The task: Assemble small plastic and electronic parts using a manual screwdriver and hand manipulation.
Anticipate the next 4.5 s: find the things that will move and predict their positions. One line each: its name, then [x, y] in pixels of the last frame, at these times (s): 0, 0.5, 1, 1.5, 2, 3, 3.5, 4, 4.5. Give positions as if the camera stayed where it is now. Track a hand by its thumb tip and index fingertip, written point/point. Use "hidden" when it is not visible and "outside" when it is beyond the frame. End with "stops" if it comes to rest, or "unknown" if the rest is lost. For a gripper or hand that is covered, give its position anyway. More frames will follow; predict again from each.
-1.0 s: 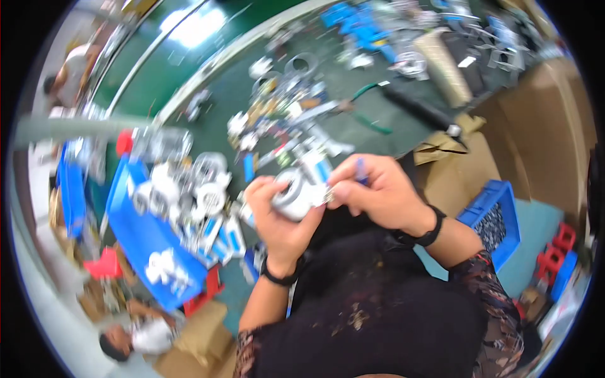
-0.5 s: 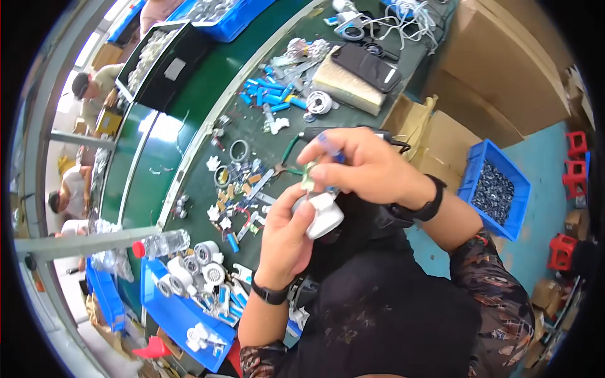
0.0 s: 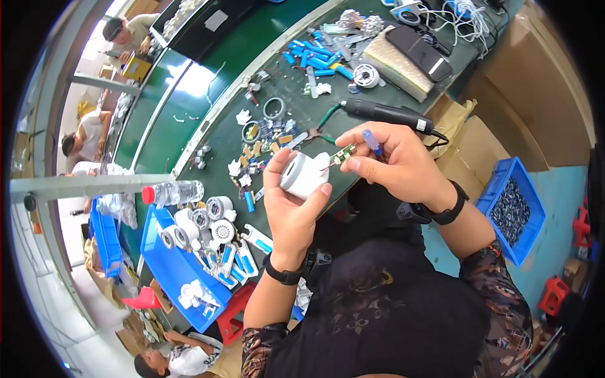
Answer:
white round fan head housing: [303, 177] [277, 215] [289, 222] [284, 225] [289, 254] [277, 243] [271, 241] [274, 241] [266, 245]
small clear blue screwdriver: [373, 145] [329, 175] [308, 186] [306, 199] [320, 277] [321, 127] [315, 131] [276, 163] [273, 184]
small green circuit board: [343, 155] [308, 188] [298, 207] [296, 207] [300, 252] [316, 139] [309, 147] hidden hidden
left hand: [329, 187]/[293, 151] [299, 214]/[264, 199] [303, 216]/[291, 204] [297, 216]/[291, 212] [306, 251]/[300, 248] [257, 238]/[263, 230] [266, 236]/[265, 229] [272, 236]/[271, 231] [258, 241]/[260, 233]
right hand: [349, 163]/[340, 147] [311, 190]/[306, 185] [294, 203]/[294, 206] [299, 208]/[298, 204] [320, 257]/[302, 253] [317, 139]/[318, 133] [312, 143]/[310, 140] [280, 177]/[282, 163] [285, 190]/[278, 180]

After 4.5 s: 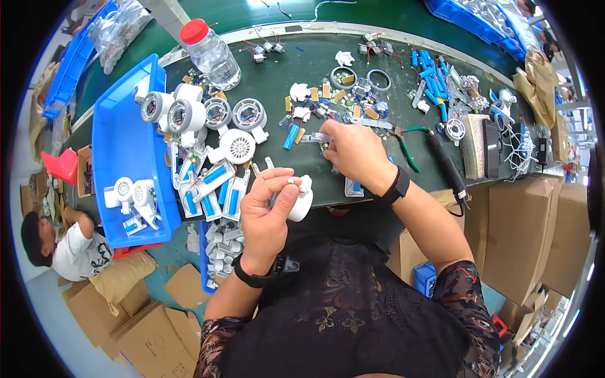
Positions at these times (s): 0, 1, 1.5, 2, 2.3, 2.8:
white round fan head housing: [298, 199] [320, 186] [328, 189] [324, 193] [326, 197] [320, 192]
small clear blue screwdriver: [321, 138] [382, 133] [379, 146] [369, 156] [362, 168] [352, 168]
small green circuit board: [324, 147] [361, 143] [349, 157] [348, 172] [347, 182] [342, 181]
left hand: [292, 188]/[297, 181] [325, 173]/[328, 168] [337, 175]/[341, 168] [336, 184]/[338, 178] [340, 193]/[339, 188] [334, 192]/[331, 186]
right hand: [328, 152]/[330, 138] [355, 147]/[365, 141] [359, 156]/[350, 150] [359, 167]/[352, 163] [358, 175]/[354, 168] [353, 176]/[349, 167]

